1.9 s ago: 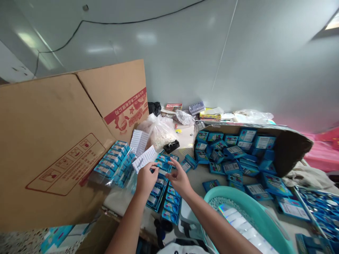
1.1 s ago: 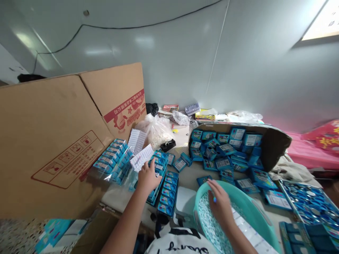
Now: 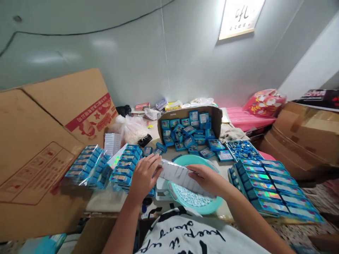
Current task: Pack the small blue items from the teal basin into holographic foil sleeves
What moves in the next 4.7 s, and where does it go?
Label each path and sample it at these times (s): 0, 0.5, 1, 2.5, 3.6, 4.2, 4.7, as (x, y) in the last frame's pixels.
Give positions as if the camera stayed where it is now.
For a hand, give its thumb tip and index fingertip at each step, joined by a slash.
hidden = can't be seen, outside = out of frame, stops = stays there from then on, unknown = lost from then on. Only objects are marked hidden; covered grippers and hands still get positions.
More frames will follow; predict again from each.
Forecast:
holographic foil label sheet: (183, 176) (177, 176) (178, 178) (198, 191) (189, 175) stops
small holographic sticker strip: hidden hidden hidden (139, 169) (132, 152) (130, 154) hidden
left hand: (160, 170)/(163, 158) (150, 171)/(154, 161) (154, 182)/(155, 171) (135, 170)/(126, 161) (129, 149)/(130, 150) (126, 151)/(124, 148) unknown

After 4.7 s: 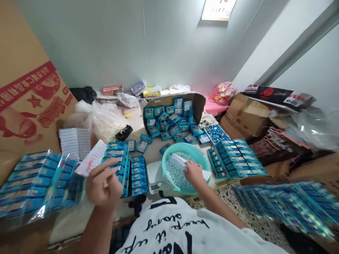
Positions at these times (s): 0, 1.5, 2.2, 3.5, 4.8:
holographic foil label sheet: (185, 165) (186, 169) (210, 151) (190, 192) (185, 190)
right hand: (185, 169)/(183, 165) (195, 173)/(185, 165) (207, 161)/(195, 159) (191, 177)/(187, 179) (194, 189)/(190, 184)

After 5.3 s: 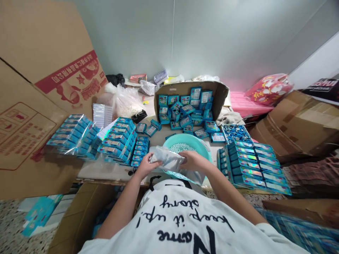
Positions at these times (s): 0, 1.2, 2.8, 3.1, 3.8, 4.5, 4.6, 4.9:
holographic foil label sheet: (172, 162) (162, 147) (158, 146) (154, 141) (158, 166) (160, 171) (161, 172) (162, 174)
left hand: (162, 162)/(160, 155) (156, 148)/(155, 139) (151, 139)/(148, 135) (139, 135)/(134, 133) (163, 152)/(163, 155) (168, 156)/(174, 150) (167, 155)/(173, 154) (167, 156)/(172, 155)
right hand: (180, 167)/(177, 160) (177, 140)/(176, 145) (164, 152)/(163, 150) (176, 146)/(180, 151) (178, 149)/(177, 150) (174, 153)/(177, 161) (174, 154)/(171, 154) (173, 157)/(169, 157)

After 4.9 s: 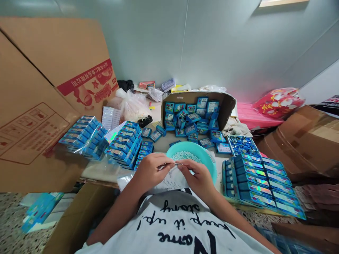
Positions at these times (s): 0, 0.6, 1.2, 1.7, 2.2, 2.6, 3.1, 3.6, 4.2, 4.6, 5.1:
holographic foil label sheet: (167, 181) (146, 177) (139, 184) (143, 182) (156, 159) (197, 167) (215, 181) stops
small holographic sticker strip: hidden hidden hidden hidden hidden (137, 152) (130, 140) (123, 125) (122, 125) (121, 123) (127, 117)
left hand: (173, 164)/(178, 163) (170, 174)/(173, 158) (162, 186)/(164, 169) (167, 186)/(173, 175) (168, 182)/(171, 179) (142, 152)/(131, 143) (123, 141)/(116, 134) (107, 120)/(106, 114) (119, 120)/(125, 125) (119, 125)/(119, 128) (124, 125)/(122, 126)
right hand: (179, 165)/(174, 165) (172, 164)/(170, 162) (161, 167)/(158, 164) (170, 165)/(167, 161) (187, 153)/(185, 154) (219, 157)/(217, 156) (150, 144)/(150, 140) (128, 123)/(131, 126) (125, 129)/(125, 126) (128, 117)/(130, 113) (131, 112)/(133, 114)

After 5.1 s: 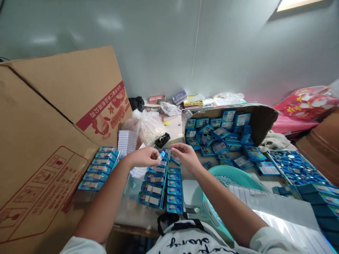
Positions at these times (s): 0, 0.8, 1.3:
left hand: (163, 165)/(157, 164) (163, 153)/(160, 151) (162, 155)/(158, 149)
right hand: (170, 148)/(169, 147) (170, 148)/(171, 145) (171, 153)/(173, 154)

